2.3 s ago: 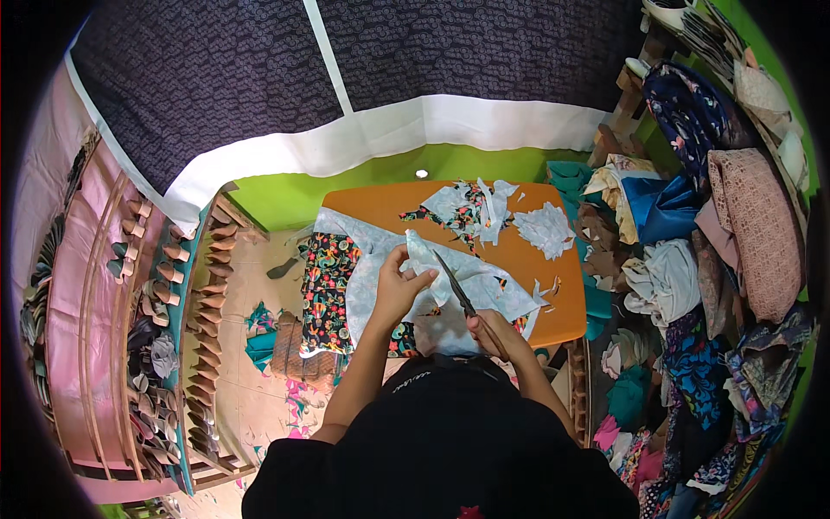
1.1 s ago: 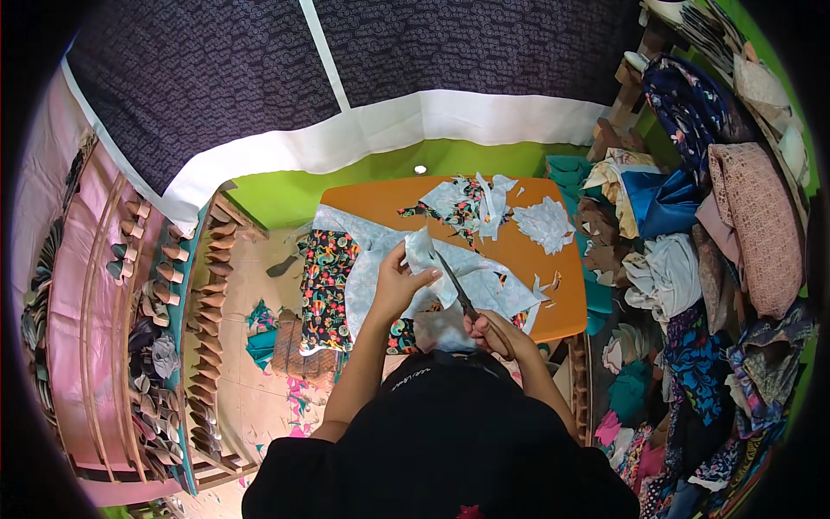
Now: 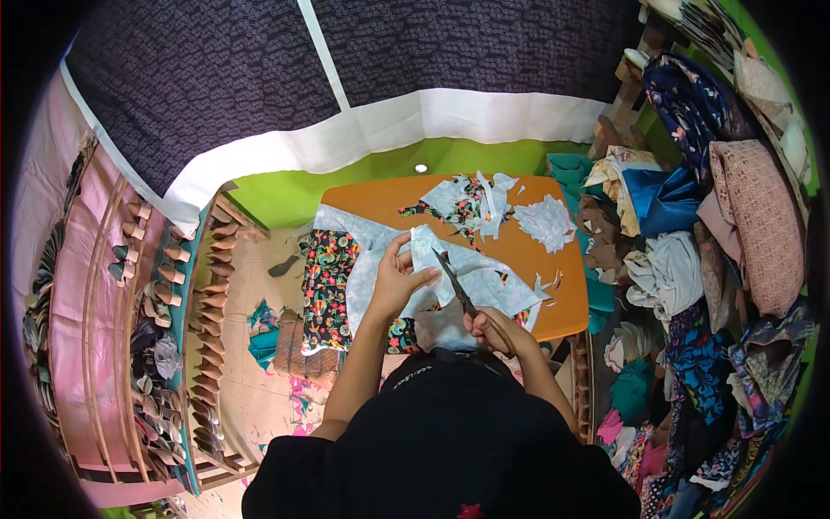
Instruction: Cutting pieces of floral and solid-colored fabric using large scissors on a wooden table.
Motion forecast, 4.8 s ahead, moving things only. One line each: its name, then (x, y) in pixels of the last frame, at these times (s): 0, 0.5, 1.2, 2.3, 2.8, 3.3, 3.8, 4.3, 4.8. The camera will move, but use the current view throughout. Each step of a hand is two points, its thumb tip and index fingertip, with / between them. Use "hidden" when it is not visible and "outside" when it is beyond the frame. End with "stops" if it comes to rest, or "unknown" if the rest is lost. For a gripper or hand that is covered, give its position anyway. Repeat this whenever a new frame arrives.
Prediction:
left hand: (437, 272)/(419, 235) (438, 272)/(420, 234) (436, 270)/(418, 232) (436, 270)/(428, 259) (441, 273)/(430, 258) (445, 275)/(433, 256) (444, 272)/(432, 253) (428, 253)/(426, 249) (438, 264)/(432, 259)
right hand: (477, 313)/(476, 330) (472, 316)/(483, 329) (473, 314)/(485, 332) (479, 313)/(466, 329) (478, 314)/(466, 323) (476, 313)/(467, 324) (473, 310)/(475, 329) (457, 319)/(474, 324) (468, 319)/(462, 326)

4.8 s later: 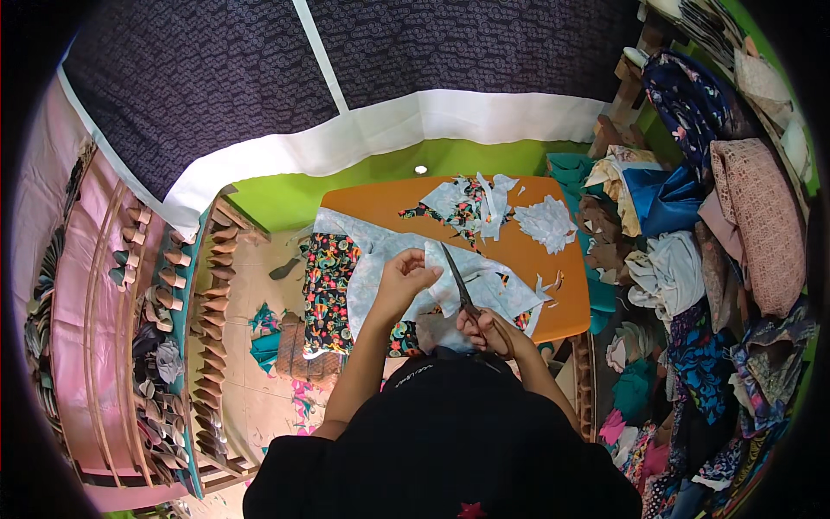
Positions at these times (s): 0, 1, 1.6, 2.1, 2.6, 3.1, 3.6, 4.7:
left hand: (438, 268)/(433, 262) (443, 280)/(438, 264) (443, 280)/(436, 265) (446, 278)/(438, 265) (445, 275)/(436, 264) (444, 276)/(437, 261) (448, 282)/(443, 263) (445, 271)/(443, 261)
right hand: (469, 323)/(463, 329) (474, 322)/(465, 323) (478, 320)/(465, 330) (490, 320)/(454, 327) (478, 323)/(466, 329) (463, 322)/(469, 332) (474, 326)/(470, 327) (463, 327)/(471, 323)

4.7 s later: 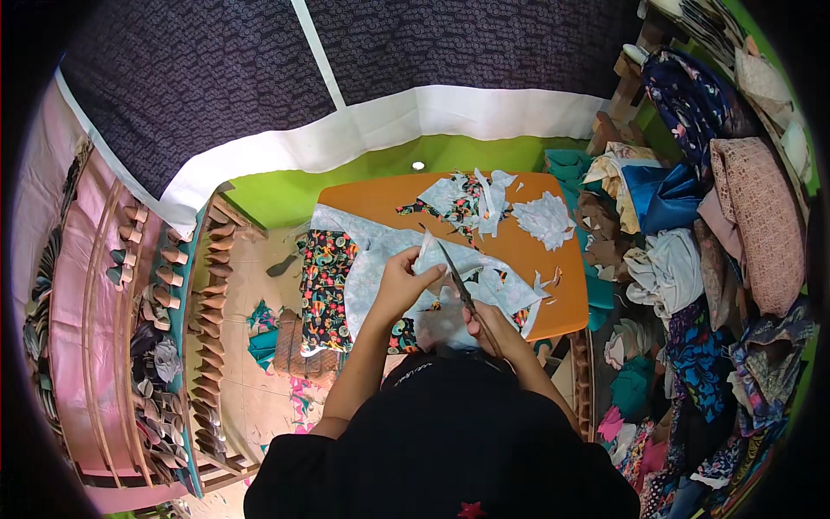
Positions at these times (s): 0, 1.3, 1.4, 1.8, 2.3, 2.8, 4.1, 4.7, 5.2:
large metal scissors: (464, 295) (460, 295) (462, 296) (461, 291) (458, 290) (459, 286) (462, 284) (491, 248) (476, 269)
small pale fabric piece with pattern template: (431, 261) (419, 257) (417, 257) (434, 264) (425, 255) (427, 250) (429, 251) (440, 282) (428, 262)
left hand: (443, 268)/(441, 258) (433, 260)/(428, 248) (426, 253)/(423, 247) (433, 267)/(430, 262) (437, 265)/(436, 256) (434, 262)/(431, 244) (431, 256)/(429, 246) (441, 259)/(440, 253) (432, 268)/(428, 256)
right hand: (462, 324)/(470, 320) (456, 324)/(470, 321) (455, 325)/(471, 320) (482, 312)/(461, 326) (459, 317)/(463, 316) (463, 310)/(462, 313) (460, 310)/(465, 313) (454, 294)/(476, 283) (471, 300)/(477, 298)

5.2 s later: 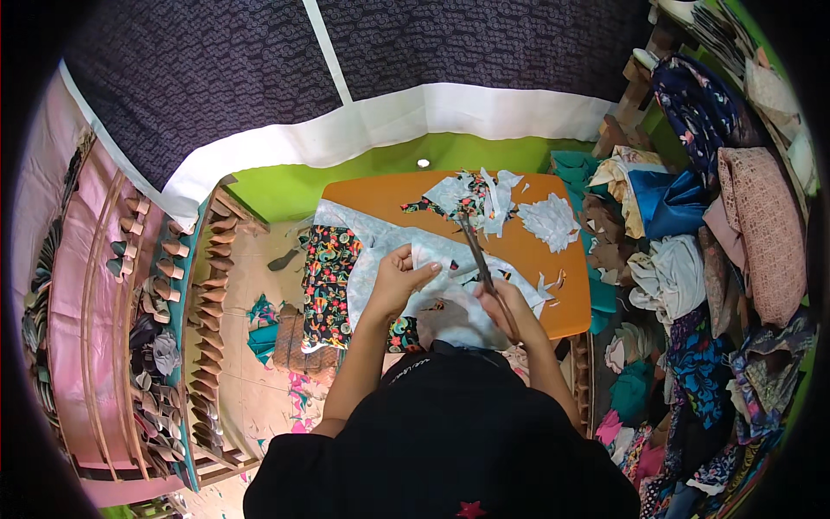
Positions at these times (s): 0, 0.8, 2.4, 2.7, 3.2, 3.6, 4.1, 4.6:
large metal scissors: (484, 270) (471, 301) (464, 296) stops
right hand: (477, 300)/(483, 299) (477, 326)/(473, 326) (460, 324)/(466, 331) (461, 321)/(468, 331) (466, 323)/(466, 325) (457, 327)/(472, 328) (462, 328)/(467, 331) (475, 329)/(458, 327)

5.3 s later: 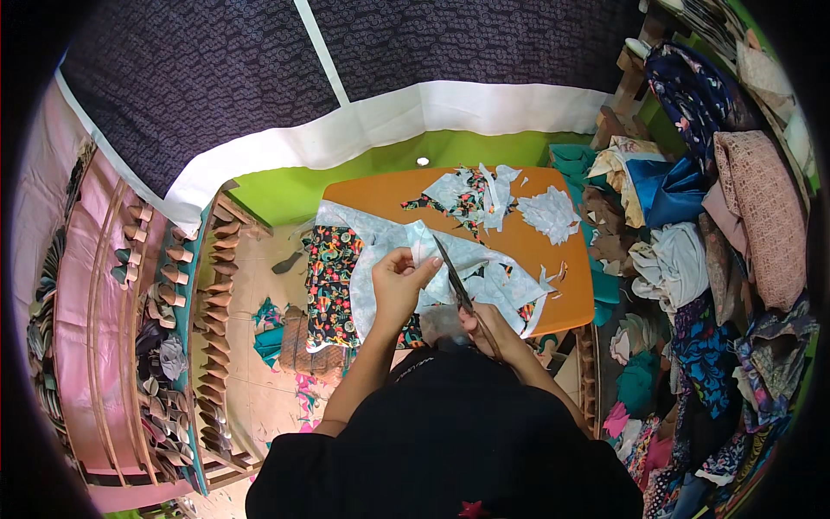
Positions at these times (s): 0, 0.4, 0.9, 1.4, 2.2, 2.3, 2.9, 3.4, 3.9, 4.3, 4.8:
left hand: (437, 259)/(429, 259) (440, 262)/(432, 262) (440, 260)/(431, 263) (444, 265)/(434, 268) (438, 261)/(435, 260) (436, 259)/(433, 257) (444, 266)/(440, 262) (443, 266)/(438, 258) (443, 263)/(439, 264) (450, 266)/(447, 266) (446, 263)/(443, 260)
right hand: (462, 324)/(465, 325) (485, 320)/(463, 320) (456, 323)/(466, 323) (464, 323)/(465, 320) (455, 319)/(465, 320) (455, 320)/(464, 320) (481, 322)/(458, 322) (458, 317)/(467, 323) (460, 324)/(465, 325) (478, 314)/(456, 318) (475, 315)/(464, 322)

